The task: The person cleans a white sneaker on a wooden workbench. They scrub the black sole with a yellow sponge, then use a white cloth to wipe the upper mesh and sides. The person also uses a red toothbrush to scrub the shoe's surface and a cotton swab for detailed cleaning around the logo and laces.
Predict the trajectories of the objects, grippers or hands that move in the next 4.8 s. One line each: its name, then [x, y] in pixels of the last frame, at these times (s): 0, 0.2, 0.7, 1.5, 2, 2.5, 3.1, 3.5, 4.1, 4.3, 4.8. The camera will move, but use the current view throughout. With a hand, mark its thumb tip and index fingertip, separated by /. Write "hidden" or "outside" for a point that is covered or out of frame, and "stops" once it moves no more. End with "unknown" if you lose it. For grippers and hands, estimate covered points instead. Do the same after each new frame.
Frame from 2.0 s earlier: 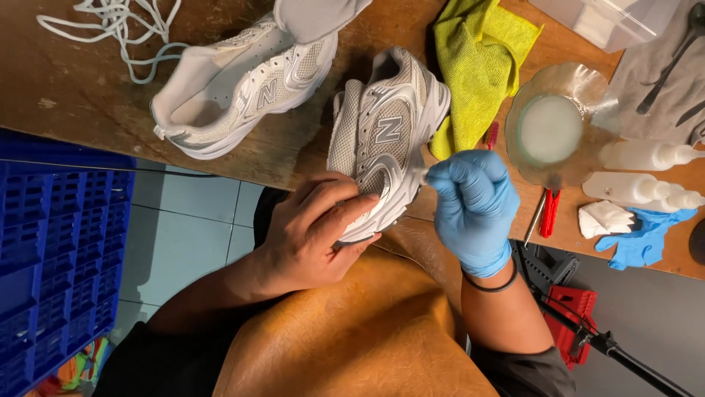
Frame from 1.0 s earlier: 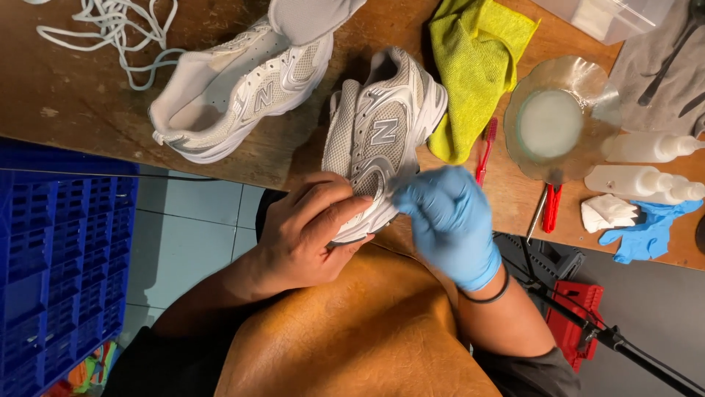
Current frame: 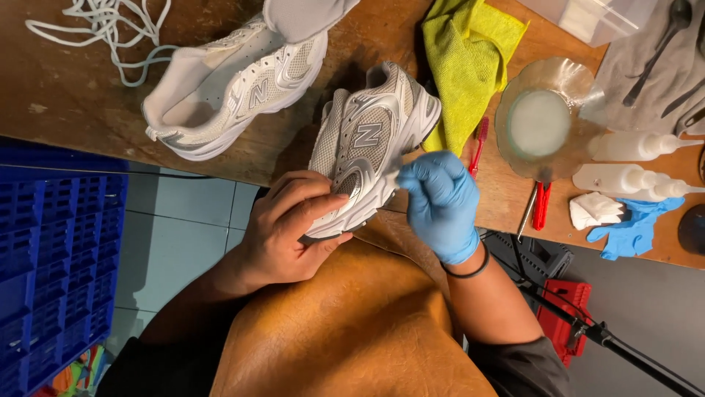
white New Balance sneaker: [371, 146] [369, 145] [370, 147] [352, 147] [347, 141] [348, 136] [352, 139] stops
small white cotton wad: [392, 179] [374, 199] [373, 198] [415, 163] [392, 147] [376, 142] [376, 132] [355, 165] [350, 172] [361, 160] [356, 163]
left hand: [347, 228]/[347, 197] [346, 229]/[347, 198] [347, 230]/[349, 199] [318, 223]/[317, 195] [308, 215]/[323, 181] [329, 198]/[334, 166] [327, 198]/[342, 169] stops
right hand: [398, 184]/[399, 186] [387, 196]/[387, 196] [387, 190]/[387, 193] [418, 148]/[427, 152] [400, 139]/[395, 148] [376, 139]/[378, 140] [379, 134]/[380, 136] [358, 156]/[360, 157] [353, 173]/[354, 168] [363, 163]/[364, 161] [368, 158]/[359, 166]

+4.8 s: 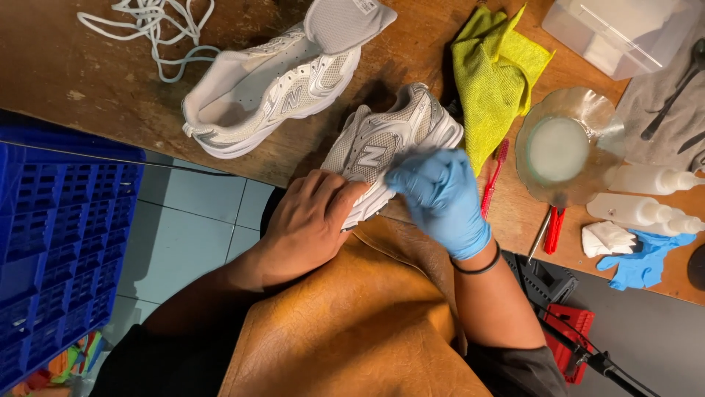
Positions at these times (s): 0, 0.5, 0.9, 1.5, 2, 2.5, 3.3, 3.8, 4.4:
white New Balance sneaker: [383, 154] [386, 158] [387, 162] [386, 162] [388, 160] [389, 159] [383, 155] [383, 153] [374, 166]
small white cotton wad: [384, 176] [419, 149] [413, 159] [432, 156] [455, 153] [426, 151] [433, 138] [426, 156] [451, 161]
left hand: [351, 213]/[367, 185] [351, 218]/[371, 189] [350, 221]/[372, 194] [352, 219]/[371, 193] [349, 218]/[371, 189] [350, 218]/[371, 188] [351, 212]/[366, 182] [350, 208]/[364, 178] [327, 207]/[345, 198]
right hand: [396, 173]/[386, 180] [418, 153]/[417, 156] [416, 155]/[423, 158] [439, 149]/[438, 155] [464, 154]/[466, 161] [442, 159]/[437, 152] [439, 145]/[434, 139] [428, 160]/[431, 155] [456, 160]/[463, 156]

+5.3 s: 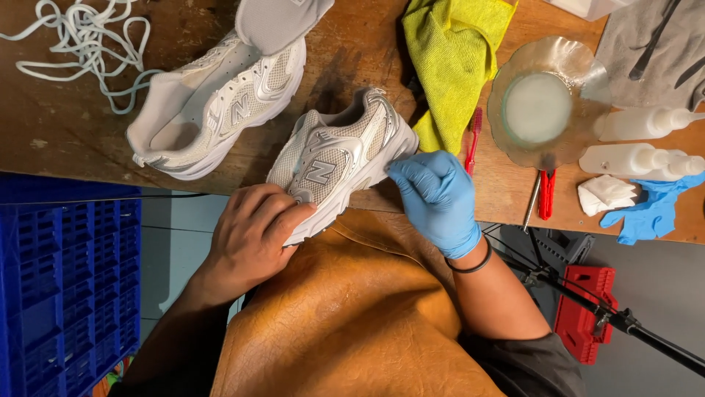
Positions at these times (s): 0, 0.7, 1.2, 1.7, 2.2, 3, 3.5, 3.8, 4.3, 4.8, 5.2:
white New Balance sneaker: [336, 165] [335, 164] [334, 166] [333, 166] [331, 162] [329, 163] [330, 161] [331, 161] [320, 171] [335, 174] [369, 180]
small white cotton wad: [387, 169] [381, 152] [376, 148] [382, 149] [387, 133] [371, 151] [369, 153] [394, 115] [393, 141] [393, 168] [469, 170]
left hand: [293, 216]/[313, 206] [295, 218]/[309, 207] [297, 220]/[309, 210] [296, 220]/[309, 210] [295, 219]/[306, 207] [294, 218]/[304, 203] [295, 220]/[304, 204] [300, 223]/[304, 204] [379, 210]/[372, 128] [382, 184]/[378, 116] [383, 208]/[367, 130]
right hand: [398, 162]/[399, 161] [392, 143]/[390, 148] [394, 138]/[389, 144] [397, 141]/[389, 146] [401, 134]/[387, 141] [391, 137]/[377, 148] [388, 143]/[376, 150] [402, 113]/[399, 118] [411, 124]/[412, 126] [401, 165]/[402, 165] [479, 159]/[476, 167]

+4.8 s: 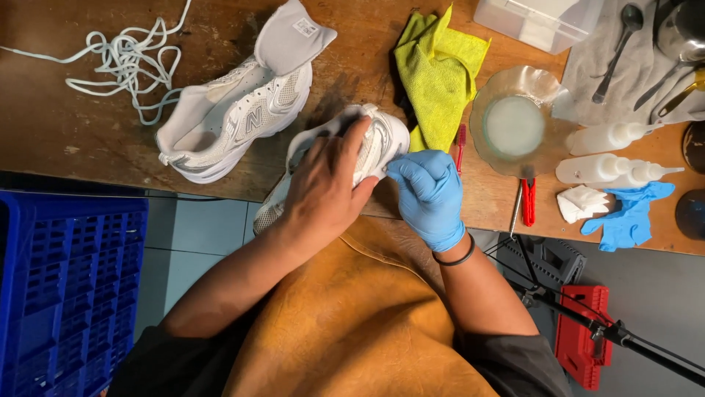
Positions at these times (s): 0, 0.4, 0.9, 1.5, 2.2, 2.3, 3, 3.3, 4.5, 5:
white New Balance sneaker: [334, 169] [362, 163] [360, 162] [366, 143] [374, 151] [374, 151] [365, 157] [356, 164] [347, 163] [347, 158]
small white cotton wad: [384, 169] [447, 159] [460, 170] [428, 180] [420, 201] [430, 192] [397, 218] [436, 182] [403, 193] [404, 190]
left hand: [375, 181]/[370, 116] [374, 190]/[360, 119] [368, 174]/[378, 112] [411, 198]/[413, 129] [409, 213]/[391, 139] [408, 212]/[387, 147] [392, 218]/[379, 158] [374, 226]/[342, 162] [369, 218]/[323, 156] [371, 218]/[320, 150]
right hand: [392, 167]/[393, 166] [454, 149]/[453, 157] [467, 157]/[468, 165] [438, 175]/[438, 179] [431, 201]/[429, 198] [433, 199]/[437, 194] [412, 212]/[414, 208] [443, 176]/[441, 185] [407, 200]/[417, 195] [419, 189]/[412, 194]

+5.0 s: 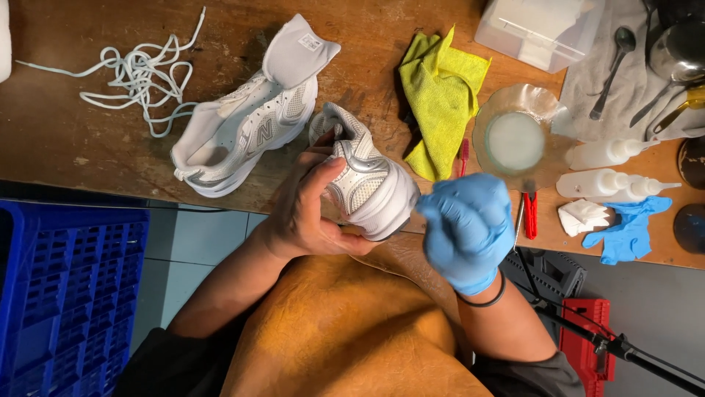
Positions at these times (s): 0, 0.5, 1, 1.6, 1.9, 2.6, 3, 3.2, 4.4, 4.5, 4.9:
white New Balance sneaker: [359, 171] [369, 172] [374, 175] [372, 174] [372, 174] [374, 177] [378, 177] [376, 178] [378, 192] [376, 192] [363, 198]
small white cotton wad: [415, 203] [418, 188] [421, 186] [399, 209] [402, 205] [400, 217] [417, 201] [404, 217] [410, 207] [395, 215] [402, 213]
left hand: [382, 230]/[335, 163] [400, 231]/[375, 167] [416, 238]/[402, 167] [417, 243]/[410, 173] [417, 243]/[409, 175] [415, 244]/[408, 178] [415, 243]/[410, 178] [415, 244]/[410, 176] [395, 266]/[376, 199] [397, 265]/[377, 200] [377, 282]/[350, 198]
right hand: [430, 201]/[423, 207] [415, 193]/[419, 195] [425, 184]/[434, 183] [403, 211]/[411, 205] [403, 210]/[416, 202] [405, 216]/[415, 209] [422, 209]/[426, 199] [409, 229]/[412, 217] [411, 204]/[417, 205] [405, 211]/[409, 211] [410, 204]/[409, 210]

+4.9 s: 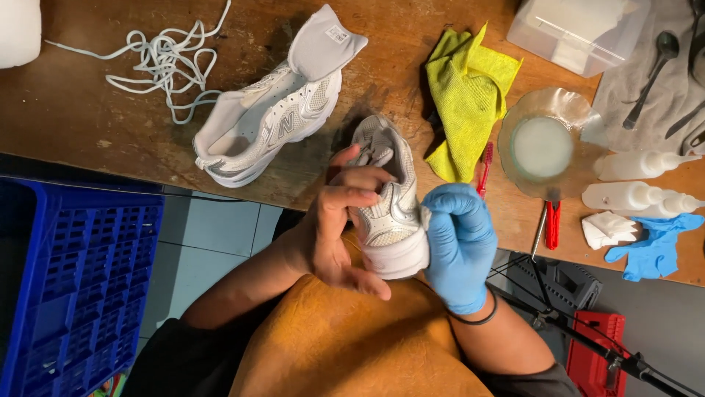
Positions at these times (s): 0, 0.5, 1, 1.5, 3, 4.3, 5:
white New Balance sneaker: [389, 198] [379, 200] [379, 202] [383, 199] [359, 196] [365, 208] [364, 207]
small white cotton wad: [425, 216] [370, 234] [387, 210] [367, 229] hidden hidden hidden
left hand: [397, 286]/[376, 198] [360, 225]/[363, 213] [340, 220]/[348, 209] [332, 218]/[342, 209] [284, 206]/[302, 203] [326, 252]/[342, 207] [323, 244]/[342, 201]
right hand: [435, 207]/[433, 214] [380, 238]/[385, 235] [386, 214]/[389, 214] [374, 227]/[374, 225] [382, 189]/[383, 188] [350, 234]/[350, 231] [350, 223]/[348, 217]

